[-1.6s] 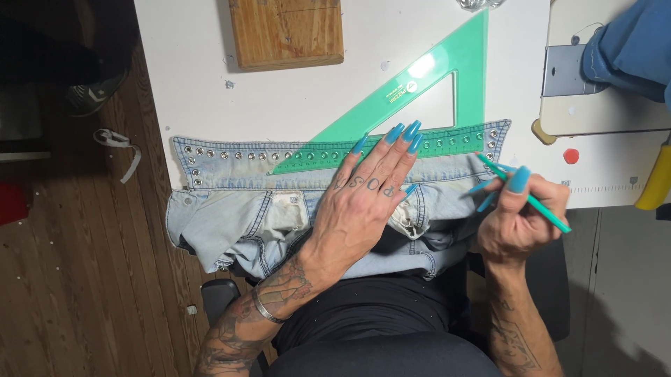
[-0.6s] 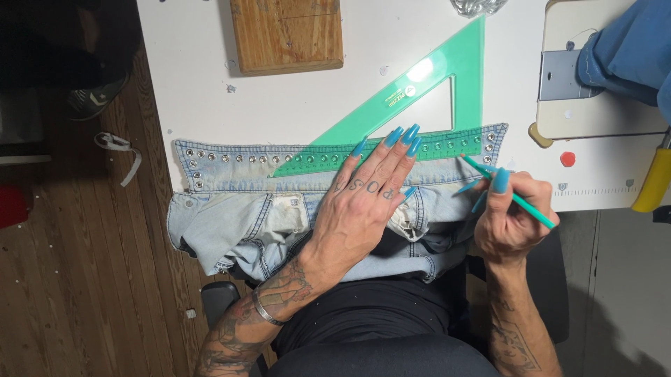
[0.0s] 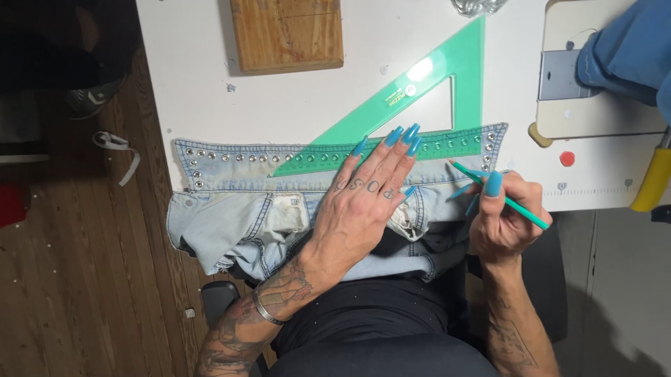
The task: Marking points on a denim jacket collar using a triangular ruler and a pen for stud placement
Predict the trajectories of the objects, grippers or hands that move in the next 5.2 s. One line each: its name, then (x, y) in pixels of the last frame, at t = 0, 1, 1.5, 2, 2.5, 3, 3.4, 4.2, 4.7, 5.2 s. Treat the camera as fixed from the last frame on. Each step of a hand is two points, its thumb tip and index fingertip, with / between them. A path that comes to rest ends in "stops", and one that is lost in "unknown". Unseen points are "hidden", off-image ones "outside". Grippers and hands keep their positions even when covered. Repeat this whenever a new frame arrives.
green marking pencil: (499, 194) (490, 187) (478, 190) (566, 174) (520, 199) (499, 194) (487, 190) (466, 188) (470, 182) (466, 178)
right hand: (494, 180)/(489, 185) (486, 171)/(477, 181) (468, 179)/(464, 180) (572, 166)/(563, 164) (518, 183)/(512, 187) (493, 179)/(488, 184) (478, 176)/(477, 181) (458, 177)/(455, 179) (449, 170)/(451, 173) (441, 167)/(446, 170)

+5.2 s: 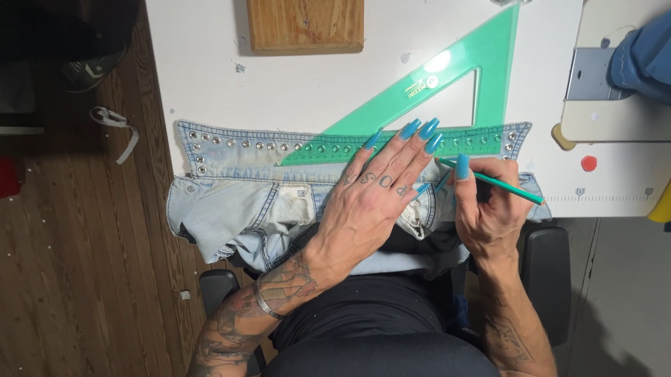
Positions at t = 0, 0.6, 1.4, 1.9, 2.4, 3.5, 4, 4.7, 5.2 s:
green marking pencil: (489, 180) (490, 180) (494, 178) (475, 196) (468, 193) (472, 180) (519, 183) (467, 189) (452, 184)
left hand: (412, 190)/(431, 152) (413, 190)/(431, 152) (412, 190)/(431, 151) (412, 193)/(429, 153) (381, 200)/(384, 155) (378, 200)/(381, 155) stops
right hand: (463, 167)/(467, 170) (465, 165)/(467, 170) (468, 164)/(467, 168) (470, 195)/(459, 160) (472, 194)/(456, 156) (458, 168)/(456, 170) (507, 163)/(500, 156) (450, 171)/(443, 170) (430, 169)/(431, 170)

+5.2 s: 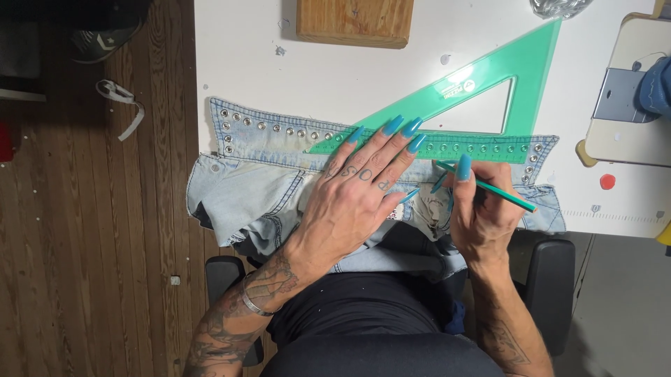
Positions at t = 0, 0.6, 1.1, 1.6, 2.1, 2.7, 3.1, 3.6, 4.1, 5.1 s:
green marking pencil: (484, 185) (481, 183) (488, 184) (489, 184) (487, 185) (606, 213) (573, 224) (473, 194) (455, 194) (522, 212)
left hand: (402, 195)/(414, 149) (404, 195)/(414, 150) (404, 195)/(415, 149) (405, 195)/(416, 150) (404, 195)/(416, 150) (406, 193)/(418, 148) (407, 192)/(415, 141) (407, 197)/(396, 128) (403, 199)/(392, 129) (388, 173)/(396, 122)
right hand: (465, 169)/(463, 171) (465, 169)/(462, 170) (469, 166)/(463, 172) (470, 165)/(463, 173) (470, 165)/(462, 173) (599, 213)/(612, 172) (573, 210)/(558, 191) (470, 187)/(465, 186) (450, 188)/(446, 187) (504, 194)/(508, 195)

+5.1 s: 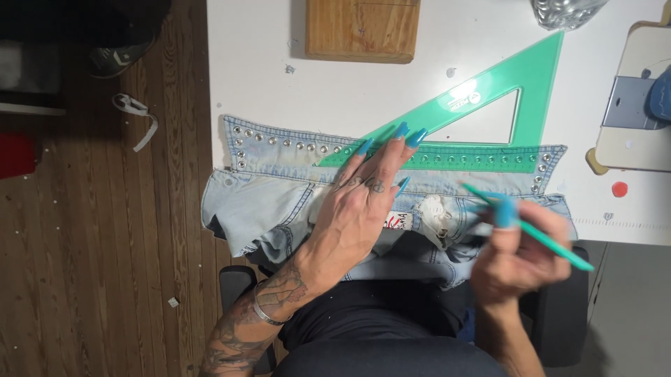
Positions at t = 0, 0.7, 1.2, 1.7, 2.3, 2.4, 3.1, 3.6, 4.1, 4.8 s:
green marking pencil: (526, 226) (448, 206) (455, 208) (456, 203) (457, 205) (477, 204) (458, 173) (454, 168) (453, 167) (480, 180)
left hand: (393, 186)/(400, 139) (392, 182)/(398, 135) (391, 179)/(396, 136) (389, 180)/(397, 136) (390, 181)/(397, 138) (391, 181)/(399, 139) (364, 196)/(391, 147) (379, 206)/(391, 145) (380, 189)/(394, 144) (391, 189)/(402, 146)
right hand: (508, 208)/(511, 209) (434, 199)/(438, 192) (443, 196)/(445, 193) (444, 194)/(444, 189) (449, 195)/(450, 190) (465, 191)/(463, 192) (425, 165)/(435, 169) (426, 163)/(438, 169) (425, 164)/(435, 170) outside

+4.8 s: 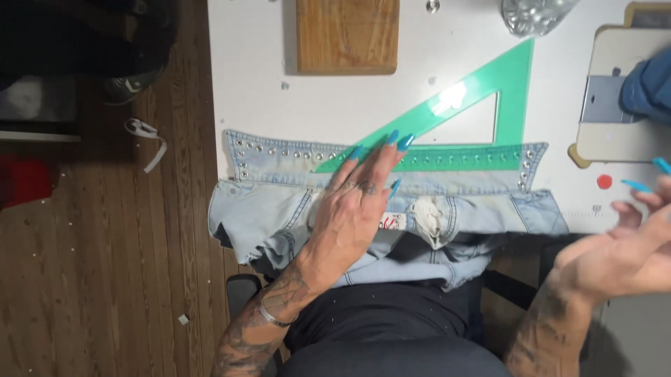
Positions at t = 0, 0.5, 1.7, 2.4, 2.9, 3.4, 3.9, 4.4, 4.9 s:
green marking pencil: (467, 175) (486, 183) (481, 186) (481, 191) (482, 191) (482, 191) (533, 212) (426, 211) (409, 207)
left hand: (384, 188)/(389, 145) (385, 186)/(390, 143) (328, 180)/(339, 157) (328, 180)/(338, 158) (329, 190)/(339, 167) (330, 189)/(338, 167) (328, 190)/(339, 167) (322, 190)/(340, 166) (321, 191)/(339, 166)
right hand: outside/(664, 184) (471, 185)/(473, 155) (463, 192)/(468, 153) (465, 193)/(469, 160) (464, 191)/(470, 163) (464, 190)/(470, 163) (530, 222)/(533, 168) (418, 206)/(425, 204) (401, 207)/(405, 202)

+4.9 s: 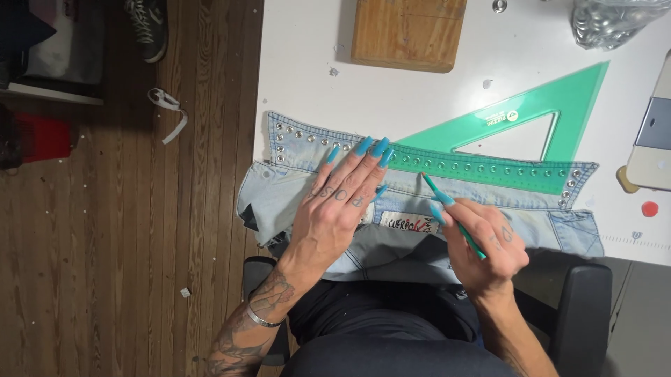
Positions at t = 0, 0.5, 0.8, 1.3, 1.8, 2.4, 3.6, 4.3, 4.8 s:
green marking pencil: (454, 215) (511, 198) (468, 194) (459, 192) (463, 194) (469, 189) (474, 185) (464, 189) (467, 192)
right hand: (447, 213)/(450, 209) (494, 193)/(502, 177) (455, 184)/(459, 185) (443, 183)/(450, 181) (448, 184)/(456, 184) (454, 177)/(456, 183) (453, 174)/(453, 182) stops

